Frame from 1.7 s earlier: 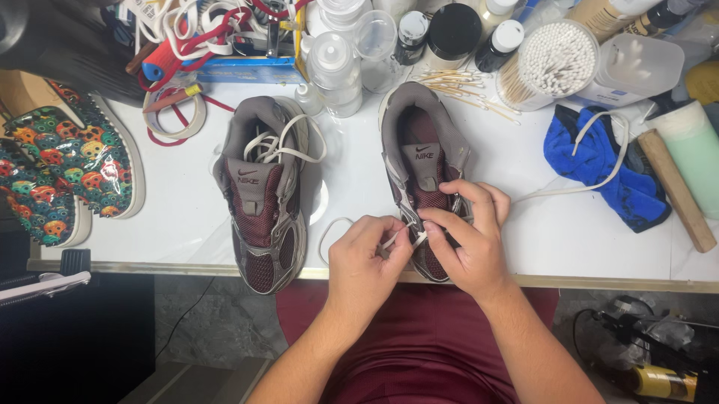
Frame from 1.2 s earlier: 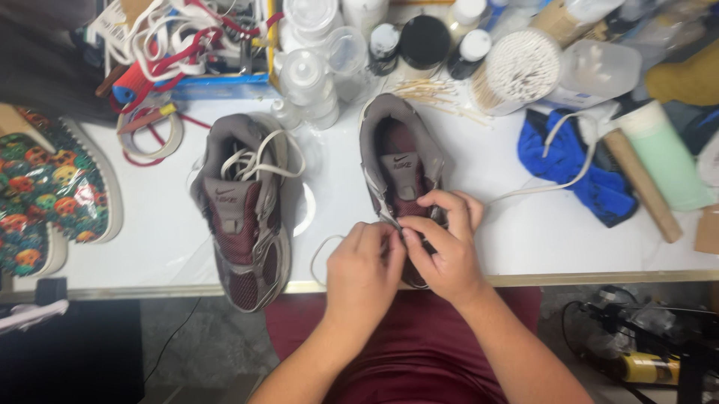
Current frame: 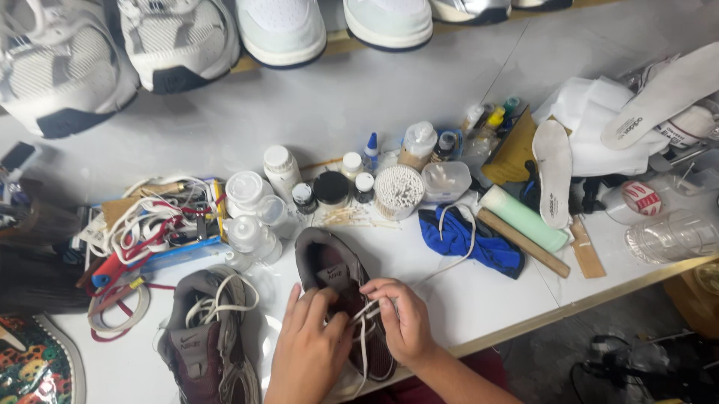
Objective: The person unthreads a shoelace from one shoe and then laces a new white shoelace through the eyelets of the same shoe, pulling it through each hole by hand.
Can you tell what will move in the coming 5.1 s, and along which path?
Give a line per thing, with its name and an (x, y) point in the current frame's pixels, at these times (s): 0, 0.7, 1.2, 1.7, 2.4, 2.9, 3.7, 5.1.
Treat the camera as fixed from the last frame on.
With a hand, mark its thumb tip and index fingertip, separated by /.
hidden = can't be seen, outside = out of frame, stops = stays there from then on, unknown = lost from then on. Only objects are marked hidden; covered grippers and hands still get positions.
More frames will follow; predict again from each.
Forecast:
maroon and grey Nike sneaker: (343, 294) (343, 292) (338, 305) stops
white shoelace: (366, 314) (367, 305) (347, 291) (352, 297) (348, 295) (346, 316) (344, 316) (348, 310)
left hand: (349, 329)/(343, 320) (359, 329)/(341, 316) (350, 296)/(348, 291) (343, 297)/(342, 293) (349, 297)/(346, 291) (341, 354)/(336, 338) (333, 355)/(331, 341) (339, 355)/(336, 333)
right hand: (382, 298)/(376, 294) (384, 282)/(380, 282) (337, 330)/(342, 316) (355, 310)/(352, 311) (340, 316)/(342, 309) (343, 314)/(344, 307) (340, 299)/(343, 298) (350, 303)/(353, 271)

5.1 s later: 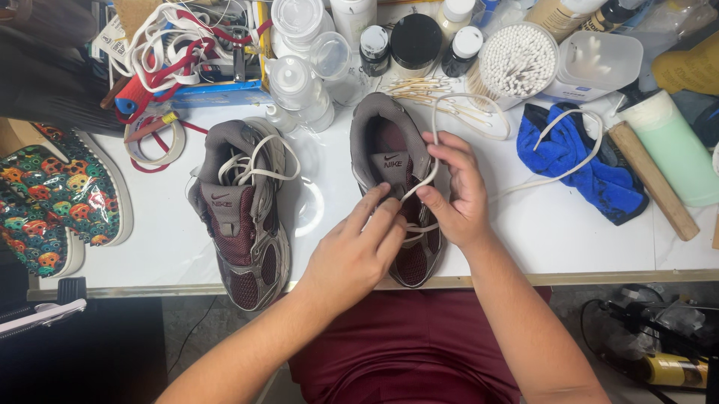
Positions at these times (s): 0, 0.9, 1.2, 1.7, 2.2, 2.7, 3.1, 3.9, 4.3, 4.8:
white shoelace: (411, 196) (413, 203) (407, 206) (402, 209) (406, 210) (407, 211) (411, 210) (409, 225) (405, 225) (421, 232)
left hand: (389, 242)/(391, 219) (408, 239)/(405, 226) (390, 240)/(385, 221) (377, 238)/(380, 220) (379, 232)/(378, 217) (375, 227)/(386, 213) (387, 224)/(390, 205) (227, 195)/(214, 170) (250, 210)/(248, 192) (398, 228)/(404, 210)
right hand: (416, 188)/(430, 149) (423, 190)/(437, 183) (423, 189)/(437, 184) (415, 198)/(435, 196) (429, 185)/(448, 198) (443, 180)/(453, 193) (439, 185)/(453, 183) (549, 166)/(546, 144) (545, 147)/(551, 138) (436, 229)/(437, 222)

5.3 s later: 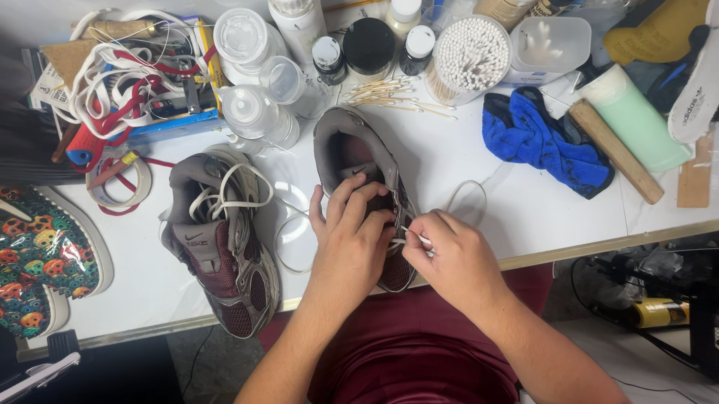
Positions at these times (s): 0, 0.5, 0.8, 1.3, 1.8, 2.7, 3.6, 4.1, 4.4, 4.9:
white shoelace: (404, 238) (402, 239) (401, 242) (385, 237) (375, 225) (382, 227) (387, 244) stops
left hand: (389, 236)/(390, 221) (391, 235)/(389, 221) (391, 233)/(389, 223) (362, 214)/(364, 206) outside (360, 189)/(347, 181) (385, 236)/(385, 220) (390, 222)/(384, 202) (390, 217)/(384, 200) (389, 228)/(377, 208)
right hand: (408, 238)/(417, 233) (408, 234)/(410, 228) (408, 233)/(413, 226) (404, 225)/(394, 208) (406, 218)/(397, 211) (404, 219)/(397, 216) (404, 241)/(404, 229) (405, 234)/(402, 231) (408, 233)/(403, 229) (401, 246)/(394, 231)

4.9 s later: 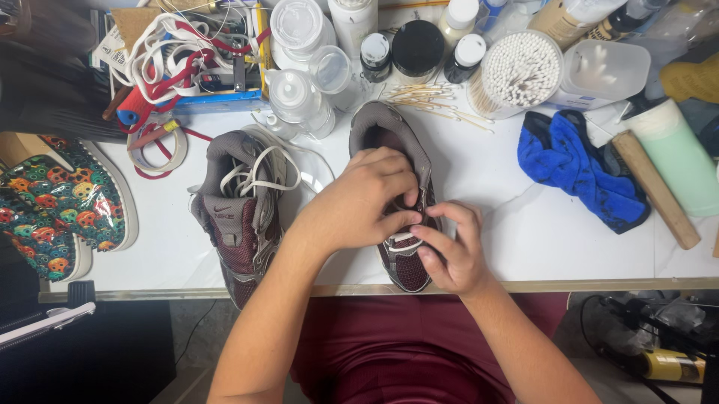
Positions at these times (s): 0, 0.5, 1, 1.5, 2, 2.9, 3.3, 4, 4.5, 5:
maroon and grey Nike sneaker: (395, 195) (394, 191) (389, 197) (402, 215) (416, 185) (405, 184) (391, 185) (395, 197) stops
white shoelace: (406, 238) (408, 221) (407, 229) (414, 248) (418, 243) (390, 217) (350, 208) (393, 241) (393, 240) (399, 232)
left hand: (415, 223)/(406, 201) (399, 236)/(390, 236) (390, 221)/(393, 199) (405, 241)/(408, 226) (421, 242)/(411, 224) (208, 153)/(238, 193) (198, 192)/(218, 144) (67, 236)/(61, 219) (194, 284)/(153, 264) (359, 227)/(358, 212)
right hand: (421, 244)/(417, 227) (424, 233)/(421, 224) (429, 224)/(428, 215) (427, 244)/(430, 237) (430, 231)/(438, 224) (422, 223)/(433, 215) (378, 239)/(375, 214) (575, 233)/(569, 225) outside (460, 205)/(479, 167)

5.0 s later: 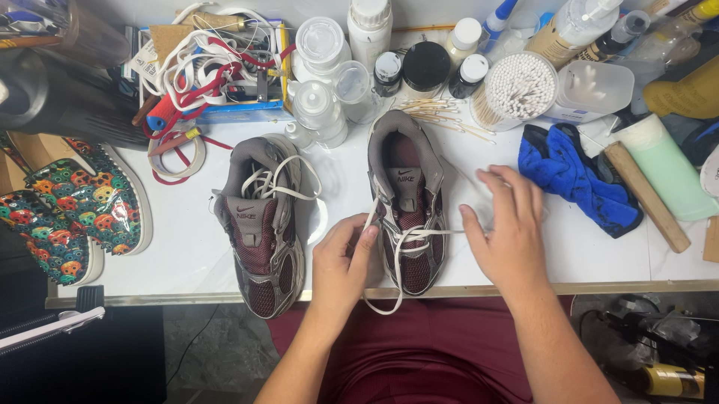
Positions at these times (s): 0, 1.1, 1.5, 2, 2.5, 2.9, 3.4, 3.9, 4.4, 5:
left hand: (374, 230)/(373, 217) (404, 239)/(402, 230) (401, 238)/(391, 236) (403, 231)/(392, 235) (401, 230)/(391, 235) (400, 230)/(391, 233) (402, 228)/(391, 232) (397, 227)/(389, 229) (397, 219)/(388, 220) (401, 212)/(393, 189)
right hand: (466, 210)/(482, 176) (410, 229)/(413, 223) (409, 223)/(408, 215) (410, 220)/(405, 212) (410, 218)/(405, 212) (410, 220)/(404, 212) (408, 221)/(405, 213) (407, 221)/(404, 212) (407, 222)/(406, 214) (424, 175)/(422, 173)

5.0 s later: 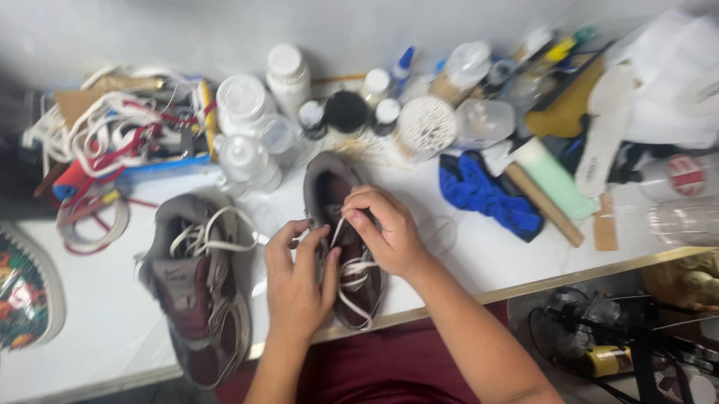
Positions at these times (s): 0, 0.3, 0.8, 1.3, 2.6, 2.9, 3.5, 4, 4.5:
maroon and grey Nike sneaker: (343, 239) (362, 254) (342, 242) (334, 250) (342, 243) stops
white shoelace: (351, 264) (363, 273) (351, 265) (336, 266) (333, 244) (333, 241) (332, 244) (338, 275) (344, 274)
left hand: (334, 252)/(323, 231) (334, 230)/(334, 222) (346, 241)/(333, 228) (331, 209)/(321, 197) (326, 256)/(335, 213) (325, 251)/(331, 217) (332, 231)/(318, 202) (254, 248)/(243, 242) (302, 267)/(291, 276)
right hand: (351, 214)/(349, 212) (351, 232)/(352, 216) (382, 181)/(379, 178) (349, 204)/(348, 205) (336, 269)/(342, 264) (337, 266)/(341, 263) (340, 264)/(342, 259) (385, 238)/(392, 209) (396, 231)/(402, 225)

